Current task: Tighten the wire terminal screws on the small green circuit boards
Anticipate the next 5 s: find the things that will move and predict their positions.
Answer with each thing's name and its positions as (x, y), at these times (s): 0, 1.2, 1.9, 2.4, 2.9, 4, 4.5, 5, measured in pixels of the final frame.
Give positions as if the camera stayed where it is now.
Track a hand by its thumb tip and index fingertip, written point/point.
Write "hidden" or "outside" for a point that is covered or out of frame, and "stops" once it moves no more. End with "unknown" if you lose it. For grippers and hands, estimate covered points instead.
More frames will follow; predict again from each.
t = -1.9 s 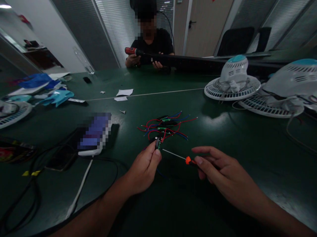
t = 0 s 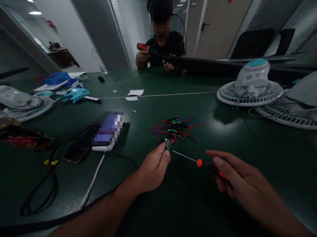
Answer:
left hand: (169, 150)/(171, 159) (169, 150)/(171, 160) (169, 150)/(173, 158) (169, 150)/(172, 158) (168, 150)/(172, 157) (168, 150)/(174, 154) (168, 150)/(175, 149) (168, 150)/(174, 151)

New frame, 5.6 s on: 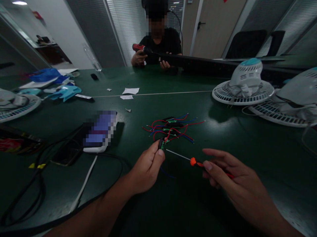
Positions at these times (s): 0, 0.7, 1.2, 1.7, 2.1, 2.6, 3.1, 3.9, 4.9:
left hand: (163, 150)/(170, 150) (164, 151)/(170, 152) (163, 150)/(169, 154) (164, 150)/(168, 157) (164, 151)/(170, 155) (164, 150)/(169, 154) (165, 151)/(171, 154) (164, 150)/(171, 151) (164, 150)/(170, 153)
right hand: (204, 161)/(201, 154) (208, 154)/(199, 155) (204, 160)/(199, 155) (202, 160)/(199, 155) (203, 156)/(197, 155) (202, 159)/(201, 154) (204, 157)/(200, 151) stops

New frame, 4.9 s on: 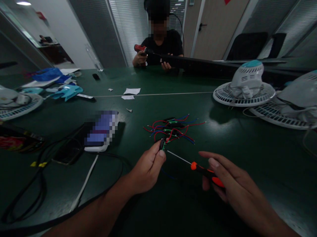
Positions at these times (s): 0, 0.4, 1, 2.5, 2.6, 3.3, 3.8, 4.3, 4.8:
right hand: (206, 158)/(197, 157) (202, 163)/(198, 157) (203, 162)/(194, 161) (200, 164)/(195, 157) (200, 164)/(195, 157) (198, 167)/(191, 162) (199, 165)/(190, 165) (197, 169)/(192, 161) (199, 167)/(189, 163)

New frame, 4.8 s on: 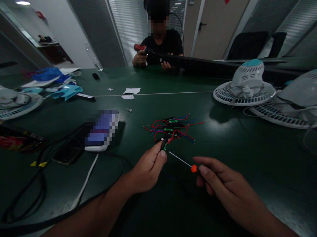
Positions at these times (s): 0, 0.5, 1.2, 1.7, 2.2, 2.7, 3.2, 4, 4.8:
orange and black screwdriver: (194, 169) (196, 169) (198, 171) (197, 174) (196, 173) (196, 173) (196, 173) (196, 176) (196, 177)
left hand: (166, 151)/(173, 151) (166, 152)/(170, 158) (169, 155)/(175, 150) (168, 157)/(174, 151) (168, 155)/(174, 152) (168, 155)/(173, 154) (168, 155)/(173, 156) (169, 156)/(175, 150) (170, 158)/(176, 153)
right hand: (199, 167)/(190, 163) (200, 171)/(191, 169) (199, 173)/(194, 179) (197, 173)/(205, 198) (200, 172)/(205, 198) (196, 174)/(198, 194) (195, 175)/(194, 186) (194, 177)/(194, 194) (195, 174)/(193, 197)

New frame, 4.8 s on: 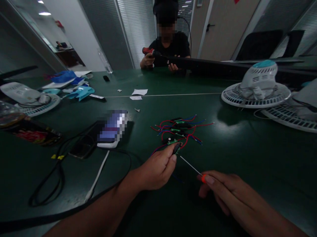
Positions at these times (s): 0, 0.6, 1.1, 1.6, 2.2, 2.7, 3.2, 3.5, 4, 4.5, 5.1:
left hand: (177, 157)/(183, 153) (177, 157)/(181, 159) (177, 157)/(181, 160) (177, 157)/(181, 157) (177, 158)/(183, 154) (178, 159)/(185, 149) (178, 159)/(184, 154) (179, 160)/(186, 156) (178, 159)/(185, 151) stops
right hand: (203, 175)/(201, 198) (199, 178)/(204, 196) (203, 176)/(206, 202) (198, 180)/(198, 189) (200, 179)/(199, 194) (200, 181)/(197, 189) (199, 180)/(196, 193) (198, 180)/(193, 192) (200, 179)/(199, 190) (201, 178)/(199, 188) (201, 182)/(197, 186)

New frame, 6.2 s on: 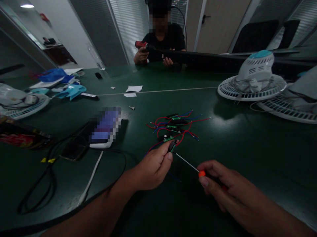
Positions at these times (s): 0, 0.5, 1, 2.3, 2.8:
right hand: (198, 176)/(195, 179) (200, 177)/(197, 189) (198, 178)/(193, 178) (201, 176)/(195, 186) (199, 177)/(195, 187)

